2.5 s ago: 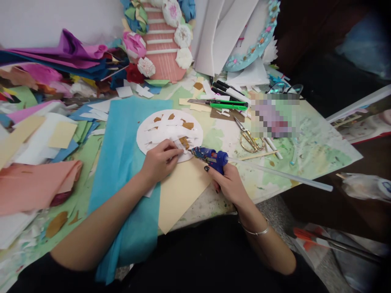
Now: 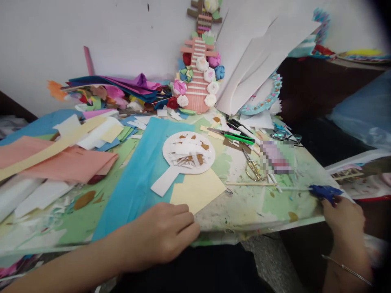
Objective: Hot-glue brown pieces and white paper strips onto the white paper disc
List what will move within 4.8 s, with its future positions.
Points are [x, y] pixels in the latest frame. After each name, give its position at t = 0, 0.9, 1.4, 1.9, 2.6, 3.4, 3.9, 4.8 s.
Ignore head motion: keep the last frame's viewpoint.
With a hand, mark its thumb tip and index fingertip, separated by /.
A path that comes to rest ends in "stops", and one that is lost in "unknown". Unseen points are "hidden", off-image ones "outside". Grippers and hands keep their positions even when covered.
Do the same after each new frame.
left hand: [202, 227]/[200, 236] [200, 190]/[195, 194] [192, 153]/[205, 163] [184, 153]/[206, 166] [186, 157]/[209, 168] [186, 159]/[208, 169] [183, 154]/[207, 165] [196, 176]/[210, 168]

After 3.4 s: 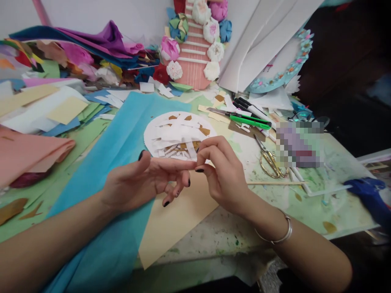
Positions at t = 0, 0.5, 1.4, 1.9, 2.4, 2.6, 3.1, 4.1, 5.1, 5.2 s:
left hand: [161, 146]/[205, 164] [155, 136]/[202, 157] [181, 180]/[207, 163] [181, 178]/[204, 158] [186, 181]/[204, 162] [186, 179]/[204, 163] [190, 167]/[182, 173] [195, 179]/[186, 186] [171, 165]/[158, 171] [166, 162]/[151, 172]
right hand: [214, 157]/[208, 166] [207, 158]/[206, 164] [212, 162]/[209, 169] [215, 154]/[209, 162] [201, 156]/[205, 162] [204, 158]/[206, 162] [204, 156]/[210, 174] [194, 183]/[194, 184] [195, 167]/[206, 185] [194, 169]/[207, 186]

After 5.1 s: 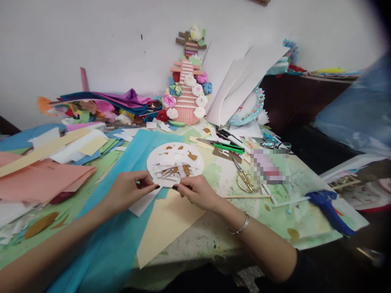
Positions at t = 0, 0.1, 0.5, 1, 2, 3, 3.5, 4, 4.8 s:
white paper disc with handle: [175, 164] [175, 164] [175, 164] [175, 166] [195, 146] [220, 139] [221, 139] [224, 141] [224, 141]
large turquoise paper sheet: [116, 224] [116, 224] [116, 224] [116, 224] [116, 224] [114, 218] outside [205, 217] [172, 224]
left hand: [167, 182]/[158, 187] [164, 180]/[153, 188] [154, 186]/[148, 196] [152, 194]/[146, 198] [196, 178]/[186, 173] [133, 175]/[119, 175] [85, 102]/[89, 99] [131, 191]/[133, 196] [126, 216]/[159, 182]
right hand: [183, 183]/[191, 196] [182, 184]/[191, 196] [180, 188]/[190, 202] [178, 197]/[188, 209] [189, 173]/[190, 169] [232, 150]/[233, 150] [242, 150]/[246, 145] [222, 147]/[220, 147] [200, 173]/[203, 176]

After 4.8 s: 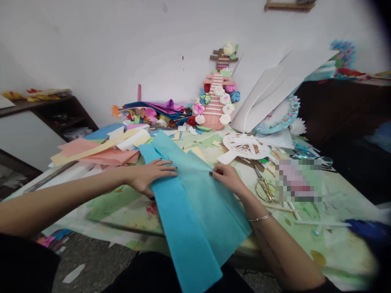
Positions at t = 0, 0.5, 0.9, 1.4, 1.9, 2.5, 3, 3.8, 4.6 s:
white paper disc with handle: [246, 146] [246, 146] [246, 146] [246, 146] [246, 146] [246, 146] [246, 146] [237, 142] [234, 143]
large turquoise paper sheet: [194, 203] [208, 199] [191, 199] [186, 210] [191, 201] [187, 203] [187, 203] stops
left hand: [162, 193]/[186, 173] [181, 171]/[183, 174] [158, 161]/[164, 164] [169, 147]/[171, 147] [183, 139]/[193, 129] [186, 156]/[177, 138] [179, 172]/[179, 159] [177, 168]/[179, 156] [169, 160]/[164, 154]
right hand: [220, 172]/[222, 175] [233, 169]/[238, 172] [242, 168]/[248, 170] [230, 181]/[237, 183] [232, 183]/[240, 184] [230, 175]/[238, 178] [231, 159]/[231, 160] [260, 162]/[260, 163] [231, 174]/[236, 167]

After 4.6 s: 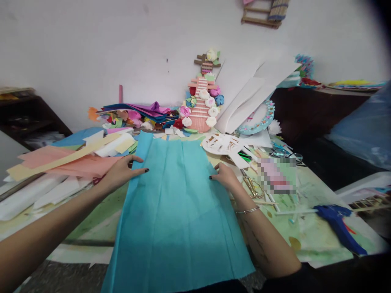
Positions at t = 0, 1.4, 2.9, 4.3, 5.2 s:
large turquoise paper sheet: [177, 212] [177, 212] [156, 217] [151, 205] [147, 185]
left hand: [155, 165]/[150, 159] [142, 173]/[139, 176] [116, 169]/[115, 170] [153, 141]/[152, 139] [150, 115]/[148, 113]
right hand: [219, 175]/[223, 168] [231, 170]/[230, 170] [232, 172]/[225, 164] [229, 236]/[225, 205] [244, 181]/[239, 172]

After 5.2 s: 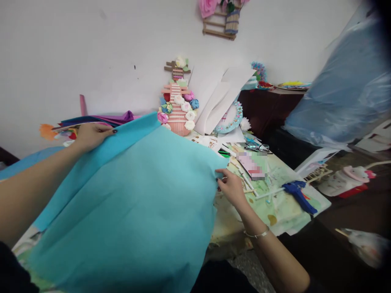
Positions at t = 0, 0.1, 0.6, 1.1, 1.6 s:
large turquoise paper sheet: [131, 203] [129, 201] [136, 185] [135, 182] [132, 181]
left hand: [124, 128]/[121, 126] [124, 125]/[122, 123] [136, 124]/[133, 123] [135, 125]/[132, 124] [132, 122]/[129, 120]
right hand: [228, 178]/[223, 170] [225, 174]/[219, 167] [212, 166]/[208, 161] stops

